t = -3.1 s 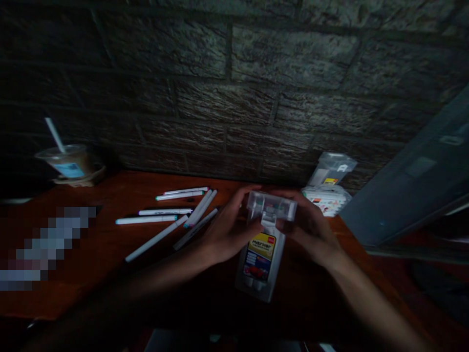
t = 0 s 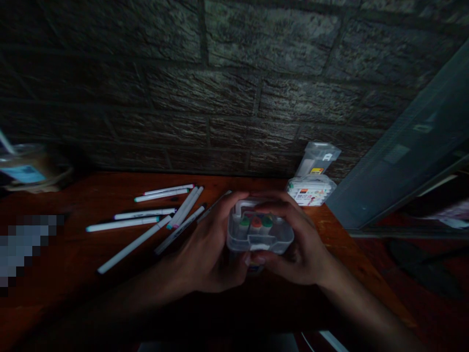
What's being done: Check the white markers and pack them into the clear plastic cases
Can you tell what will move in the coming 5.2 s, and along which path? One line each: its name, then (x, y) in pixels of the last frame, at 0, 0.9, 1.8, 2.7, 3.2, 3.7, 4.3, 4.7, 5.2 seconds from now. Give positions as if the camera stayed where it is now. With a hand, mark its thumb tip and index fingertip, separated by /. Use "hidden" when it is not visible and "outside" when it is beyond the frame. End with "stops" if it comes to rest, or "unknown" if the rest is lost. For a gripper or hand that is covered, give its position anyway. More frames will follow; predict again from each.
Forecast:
clear plastic case filled with markers: (258, 237) (259, 236) (241, 211) (243, 202) (244, 206) (246, 200) (240, 203) (245, 199) (243, 197)
left hand: (255, 255)/(253, 197) (249, 261)/(239, 188) (235, 206)/(236, 193) (233, 207)/(242, 193) (244, 222)/(245, 197) (238, 211)/(241, 192) (245, 216)/(241, 191) (235, 211)/(240, 194) (235, 204)/(242, 187)
right hand: (251, 260)/(253, 213) (261, 271)/(263, 197) (248, 215)/(241, 205) (257, 202)/(249, 196) (243, 229)/(245, 197) (254, 217)/(251, 193) (247, 228)/(242, 202) (250, 217)/(248, 190) (254, 210)/(249, 196)

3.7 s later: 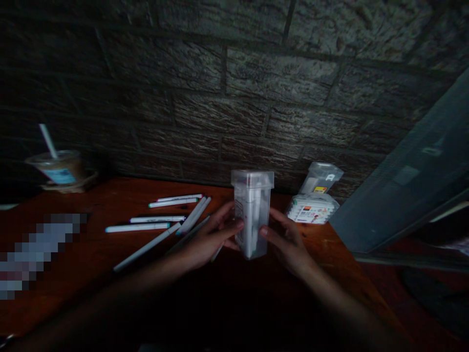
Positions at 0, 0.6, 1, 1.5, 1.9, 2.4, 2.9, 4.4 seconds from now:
clear plastic case filled with markers: (252, 213) (247, 215) (251, 212) (250, 210) (248, 211) (250, 215) (249, 212) (262, 229)
left hand: (245, 223)/(247, 205) (251, 228)/(248, 205) (241, 223)/(246, 207) (242, 216)/(249, 201) (245, 221)/(248, 204) (246, 224)/(248, 210) (244, 220)/(248, 206) (255, 254)/(249, 210)
right hand: (260, 230)/(257, 207) (252, 240)/(249, 215) (255, 229)/(254, 204) (260, 223)/(255, 210) (258, 223)/(256, 205) (249, 242)/(253, 205) (260, 226)/(255, 209) (275, 212)/(272, 198)

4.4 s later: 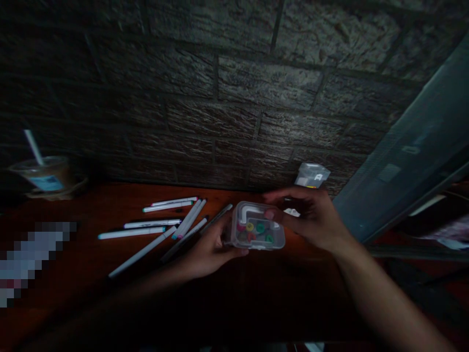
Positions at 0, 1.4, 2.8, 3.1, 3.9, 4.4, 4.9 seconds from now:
clear plastic case filled with markers: (256, 229) (250, 222) (249, 215) (257, 192) (271, 179) (275, 172) (286, 172)
left hand: (250, 253)/(243, 212) (247, 245)/(241, 210) (255, 221)/(254, 209) (258, 178)/(262, 188) (274, 169)/(275, 177) (279, 158)/(272, 136) (287, 168)/(286, 144)
right hand: (267, 212)/(264, 199) (269, 237)/(257, 231) (261, 193)/(261, 172) (266, 166)/(262, 170) (282, 154)/(279, 155) (286, 156)/(286, 142) (296, 167)/(290, 150)

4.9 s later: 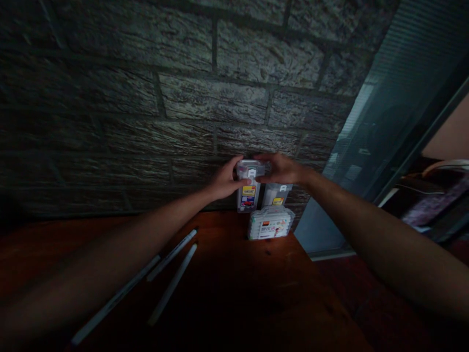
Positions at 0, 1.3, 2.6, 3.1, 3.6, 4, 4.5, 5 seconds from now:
empty clear plastic marker case: (276, 194) (277, 192) (320, 153) (112, 349) (152, 292) (162, 291) (163, 292) (157, 288)
left hand: (250, 182)/(246, 157) (254, 197)/(249, 170) (204, 190)/(200, 171) (201, 285)/(215, 243) (198, 276)/(203, 244) (200, 283)/(204, 253) (199, 284)/(202, 256) (191, 280)/(197, 251)
right hand: (258, 181)/(251, 163) (270, 193)/(262, 167) (307, 147)/(310, 127) (193, 221)/(205, 207) (198, 243)/(190, 223) (196, 245)/(195, 233) (201, 247)/(197, 242) (197, 270)/(198, 232)

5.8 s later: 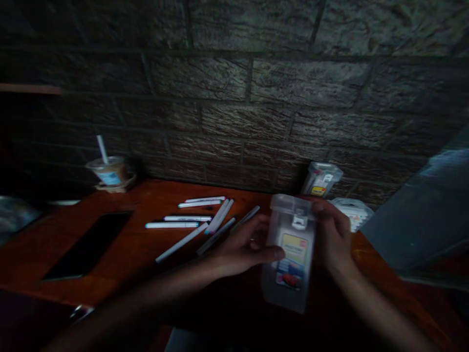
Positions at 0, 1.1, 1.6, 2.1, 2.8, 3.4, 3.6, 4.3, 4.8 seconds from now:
empty clear plastic marker case: (290, 253) hidden hidden (267, 213) (267, 233) (257, 238) (260, 230) (270, 218) (284, 249)
right hand: (308, 204)/(296, 207) (55, 268)/(105, 281) unknown

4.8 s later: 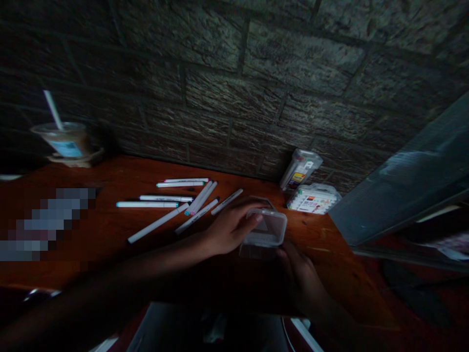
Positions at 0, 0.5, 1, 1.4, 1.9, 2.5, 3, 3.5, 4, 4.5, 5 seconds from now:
white marker with yellow ends: (237, 215) (237, 215) (237, 215) (237, 215) (233, 186) (275, 175) (258, 181) (259, 182) (258, 184) (259, 184) (261, 178)
left hand: (262, 215)/(270, 208) (240, 194)/(251, 187) (225, 201)/(227, 202) (234, 224)/(225, 220) (222, 196)/(218, 199) (247, 181)/(248, 179) (238, 189)/(239, 185) (237, 185)/(237, 184) (238, 187)/(238, 186) (239, 189)/(237, 187) (228, 177)/(234, 176)
right hand: (279, 251)/(265, 246) (291, 241)/(277, 234) (285, 178)/(276, 177) (281, 184)/(273, 185) (284, 182)/(276, 182) (281, 182)/(276, 180) (269, 190)/(269, 183) (271, 193)/(270, 185) (270, 189)/(269, 189) (268, 192)/(269, 188) (279, 183)/(272, 179)

